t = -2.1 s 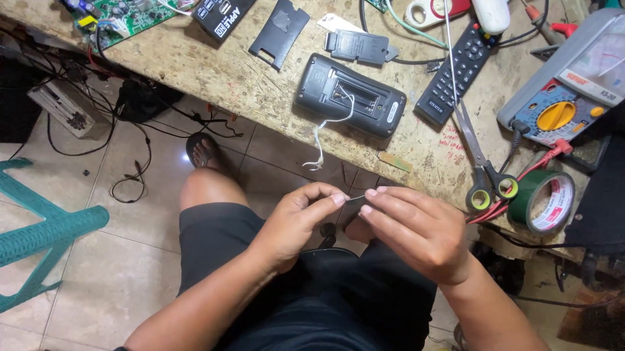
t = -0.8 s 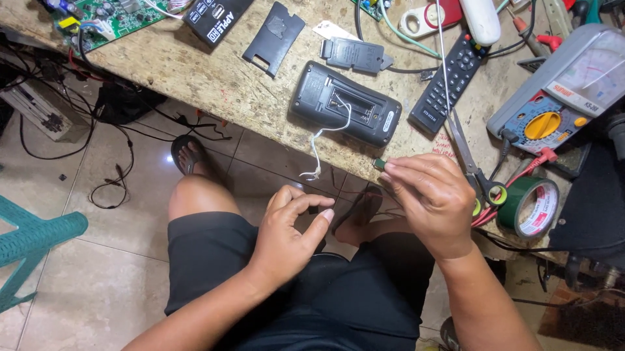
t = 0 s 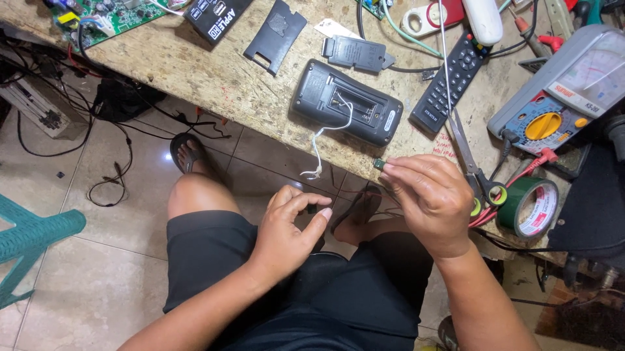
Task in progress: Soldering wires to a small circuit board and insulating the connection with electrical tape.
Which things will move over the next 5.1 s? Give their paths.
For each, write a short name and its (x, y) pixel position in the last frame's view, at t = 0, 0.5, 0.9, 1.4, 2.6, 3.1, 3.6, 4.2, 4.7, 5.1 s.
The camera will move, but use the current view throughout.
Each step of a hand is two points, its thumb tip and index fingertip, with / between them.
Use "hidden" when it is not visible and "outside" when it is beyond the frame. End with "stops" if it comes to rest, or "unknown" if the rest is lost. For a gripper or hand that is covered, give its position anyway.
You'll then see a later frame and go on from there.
scissors with black and yellow-green handles: (472, 170) (472, 170) (472, 170) (472, 170) (472, 170) (472, 170) (472, 170) (479, 170) (400, 293) (363, 302)
small piece of green tape: (379, 164) (380, 165) hidden hidden (387, 169) (354, 219) (344, 234) (321, 269) (347, 273) (364, 290)
left hand: (325, 214)/(327, 202) (356, 207)/(367, 180) (362, 193)/(378, 162) (363, 192)/(376, 163) (361, 224)/(372, 196) (337, 223)/(337, 190) (339, 240)/(339, 227) (314, 273)/(318, 268) (341, 278)/(333, 272) (360, 290)/(350, 285)
right hand: (384, 171)/(383, 167) (384, 173)/(385, 169) (388, 173)/(386, 168) (394, 179)/(394, 164) (401, 176)/(397, 170) (392, 222)/(396, 218) (493, 208)/(501, 192) (492, 205)/(503, 173) (393, 337)/(390, 291) outside/(358, 304)

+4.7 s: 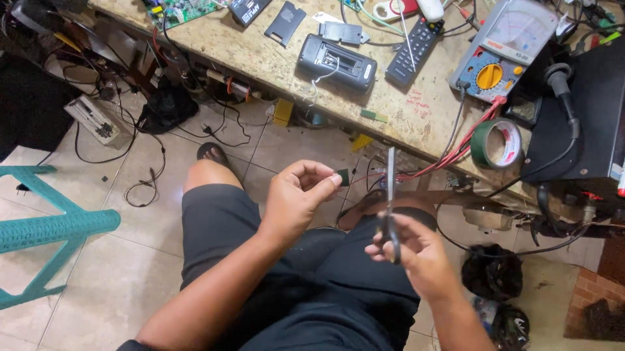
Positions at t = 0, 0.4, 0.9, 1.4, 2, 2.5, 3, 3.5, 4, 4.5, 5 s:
scissors with black and yellow-green handles: (390, 207) (361, 223) (367, 226) (368, 229) (376, 218) (402, 160) (428, 119) (440, 131) (449, 127) stops
small piece of green tape: (343, 177) (357, 193) (362, 200) (362, 203) (372, 193) (402, 127) (432, 76) (377, 109) (371, 160) (387, 137) (378, 108)
left hand: (338, 180)/(332, 179) (354, 192)/(346, 192) (358, 200)/(352, 198) (359, 203)/(353, 201) (368, 191)/(361, 190) (398, 129)/(390, 121) (429, 79)/(418, 76) (376, 109)/(369, 104) (353, 155)/(360, 145) (368, 150)/(371, 139) (371, 120)/(378, 107)
right hand: (387, 245)/(384, 215) (365, 265)/(359, 234) (367, 266)/(361, 237) (368, 268)/(361, 239) (373, 256)/(370, 227) (394, 194)/(397, 168) (415, 154)/(426, 130) (431, 162)/(463, 136) (445, 154)/(438, 143) (391, 146)/(393, 141) (398, 116)/(393, 112)

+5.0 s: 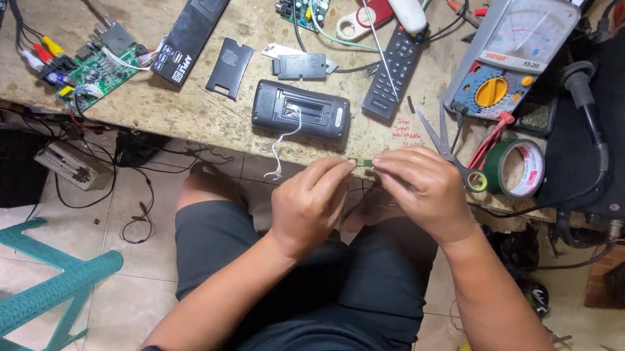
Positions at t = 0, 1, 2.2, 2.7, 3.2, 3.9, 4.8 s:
small narrow green circuit board: (365, 163) (365, 163) hidden (366, 164) (366, 180) (344, 257) (328, 279)
left hand: (348, 177)/(354, 163) (353, 167)/(352, 161) (349, 166)/(354, 164) (353, 166)/(354, 163) (349, 178)/(358, 171) (337, 265)/(334, 238) (329, 285)/(325, 262)
right hand: (380, 168)/(372, 165) (374, 173)/(365, 166) (373, 174)/(365, 166) (369, 177)/(371, 166) (370, 184)/(369, 175) (348, 269)/(345, 256) (331, 306)/(331, 300)

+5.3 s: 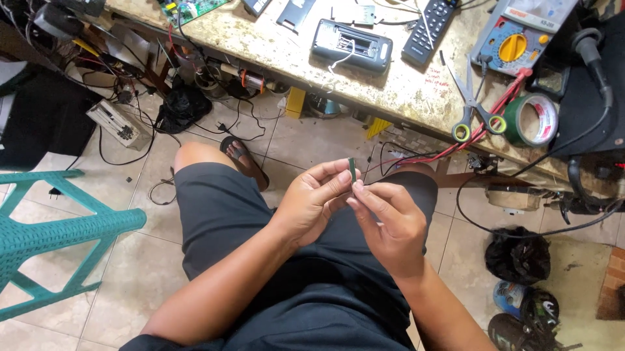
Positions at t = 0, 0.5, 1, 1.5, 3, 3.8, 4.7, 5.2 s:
scissors with black and yellow-green handles: (470, 102) (470, 102) (470, 102) (470, 102) (379, 163) (372, 160) (367, 157) (373, 155)
small narrow green circuit board: (353, 172) (349, 109) (401, 14) (392, 68) (361, 133) (360, 135) (355, 136) (311, 136)
small piece of green tape: (353, 169) (347, 105) (400, 10) hidden hidden hidden hidden hidden
left hand: (349, 174)/(350, 164) (345, 113)/(349, 92) (396, 20)/(399, 6) (384, 54)/(379, 52) (351, 130)/(362, 133) (349, 132)/(365, 130) (346, 133)/(360, 130) (308, 122)/(322, 140)
right hand: (351, 198)/(354, 186) (354, 129)/(358, 118) (410, 45)/(415, 23) (394, 97)/(414, 82) (379, 201)/(378, 178) (373, 199)/(366, 176) (371, 195)/(363, 178) (371, 193)/(388, 158)

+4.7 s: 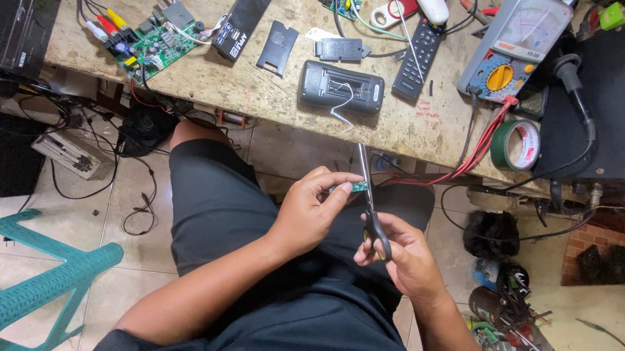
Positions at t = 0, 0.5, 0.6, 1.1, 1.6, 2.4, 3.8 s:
scissors with black and yellow-green handles: (370, 205) (376, 202) (377, 201) (456, 136) (458, 130) stops
small narrow green circuit board: (357, 186) (307, 183) (301, 183) (329, 175) (346, 196) stops
left hand: (348, 185)/(362, 179) (303, 167)/(320, 185) (294, 159)/(311, 186) (320, 176)/(328, 178) (356, 200)/(353, 187) (351, 190)/(349, 181) (343, 202)/(344, 187)
right hand: (378, 243)/(363, 217) (375, 236)/(390, 199) (379, 231)/(397, 196) (449, 166)/(459, 163) (365, 197)/(362, 188) (354, 206)/(350, 194) (343, 209)/(351, 193)

